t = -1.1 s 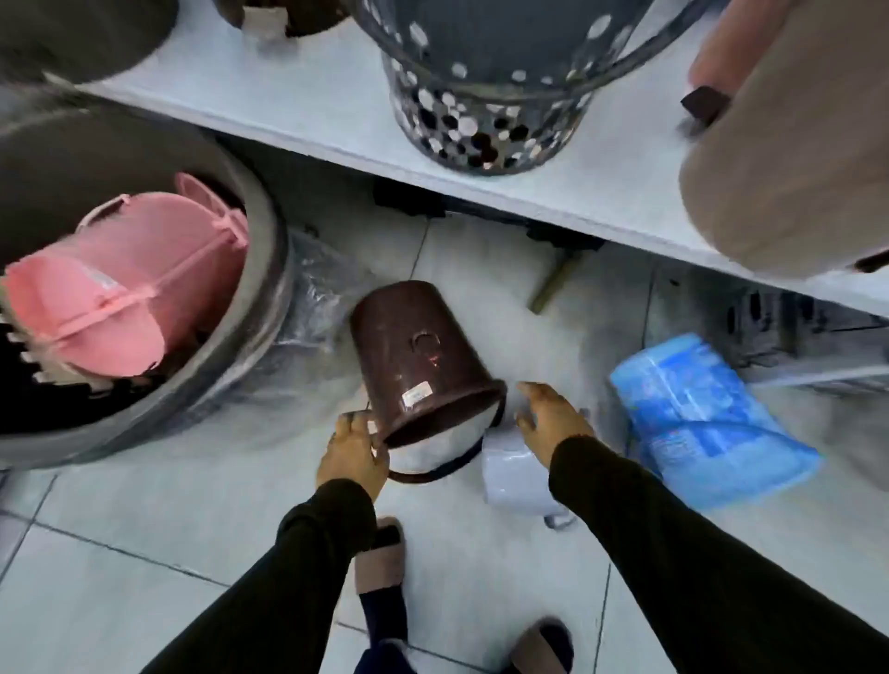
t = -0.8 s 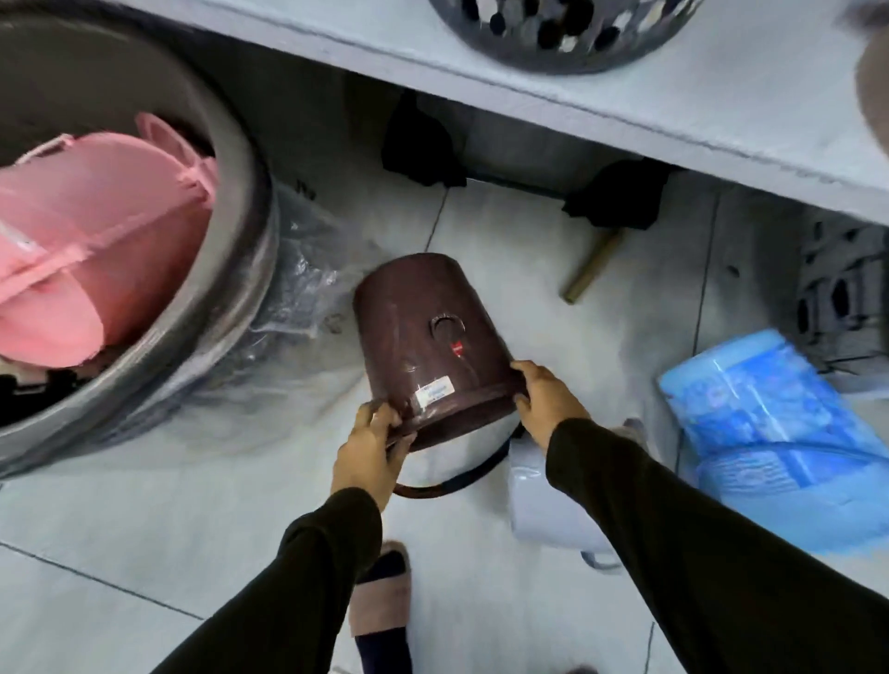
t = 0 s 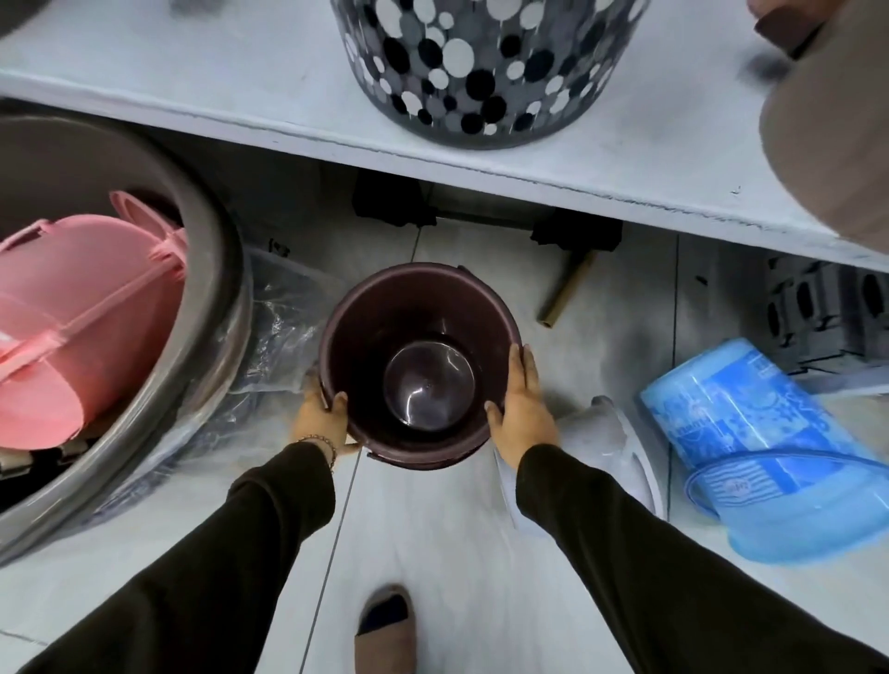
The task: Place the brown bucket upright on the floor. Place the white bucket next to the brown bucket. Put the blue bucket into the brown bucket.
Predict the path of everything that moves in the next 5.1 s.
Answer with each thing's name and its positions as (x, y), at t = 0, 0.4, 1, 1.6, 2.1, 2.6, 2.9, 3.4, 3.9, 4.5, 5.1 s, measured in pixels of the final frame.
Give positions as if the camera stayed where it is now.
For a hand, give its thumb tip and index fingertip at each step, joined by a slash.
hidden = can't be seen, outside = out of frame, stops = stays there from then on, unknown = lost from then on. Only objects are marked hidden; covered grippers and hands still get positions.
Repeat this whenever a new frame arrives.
small white bucket: (594, 459) (594, 459) (701, 534) outside outside stops
blue patterned bucket: (761, 449) (761, 449) (761, 449) (761, 449) (761, 449) (765, 440) (783, 461) (800, 433) (828, 489) (648, 601) (382, 417)
left hand: (342, 397)/(326, 372) (454, 387)/(446, 336) (614, 482)/(639, 470) (524, 669)/(541, 671) (746, 582)/(738, 551) (795, 596)/(789, 559) (753, 512)/(703, 440) (753, 465)/(712, 410) (764, 531)/(721, 462) outside/(336, 625) (276, 504)/(243, 437)
right hand: (491, 401)/(517, 343) (598, 438)/(646, 393) (647, 536)/(644, 520) outside outside/(829, 554) outside/(886, 509) outside outside (877, 587)/outside outside (493, 494)/(530, 474)

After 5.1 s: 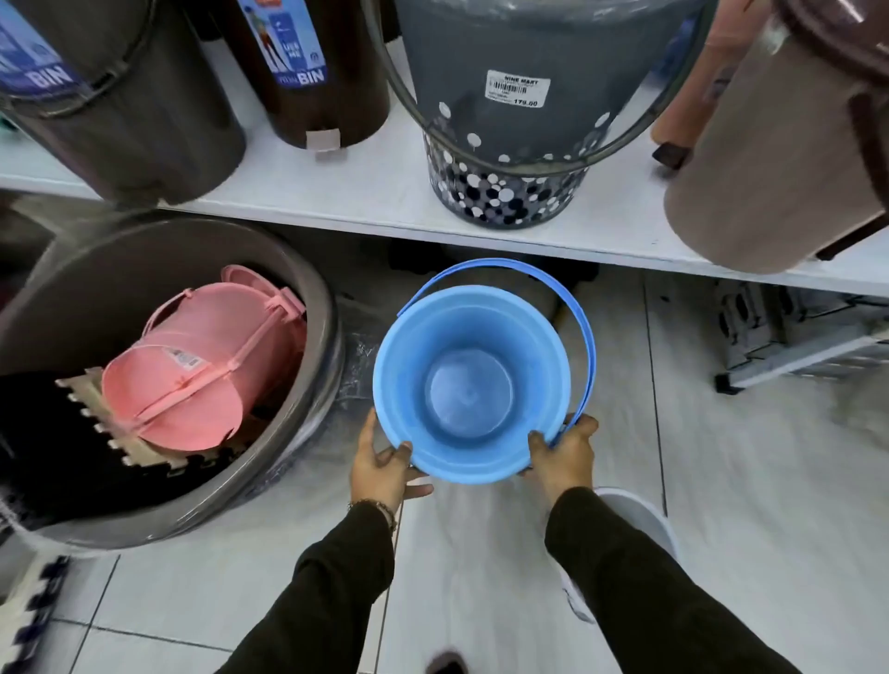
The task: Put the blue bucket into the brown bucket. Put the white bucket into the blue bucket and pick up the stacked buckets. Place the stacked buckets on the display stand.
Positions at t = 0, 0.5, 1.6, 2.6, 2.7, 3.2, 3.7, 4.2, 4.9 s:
brown plastic bucket: (410, 364) (410, 364) (410, 364) (410, 364) (410, 364) (410, 364) (500, 544) (537, 530) outside
small white bucket: (622, 542) (622, 542) (657, 579) (467, 444) (466, 442) (462, 432) (479, 467) (551, 472) hidden
blue patterned bucket: (471, 384) (473, 431) (536, 448) (536, 448) (536, 448) (536, 448) (489, 479) (606, 533) hidden
left hand: (406, 447)/(377, 411) (420, 473)/(402, 446) (618, 612)/(609, 599) (437, 487)/(420, 472) (437, 488)/(413, 468) (442, 486)/(422, 477) (444, 520)/(424, 493) (452, 598)/(417, 538) unknown
right hand: (537, 434)/(558, 419) (512, 482)/(536, 470) (689, 614)/(732, 605) (521, 462)/(545, 435) (518, 463)/(545, 439) (496, 453)/(548, 470) (529, 514)/(568, 507) (716, 581)/(772, 530) unknown

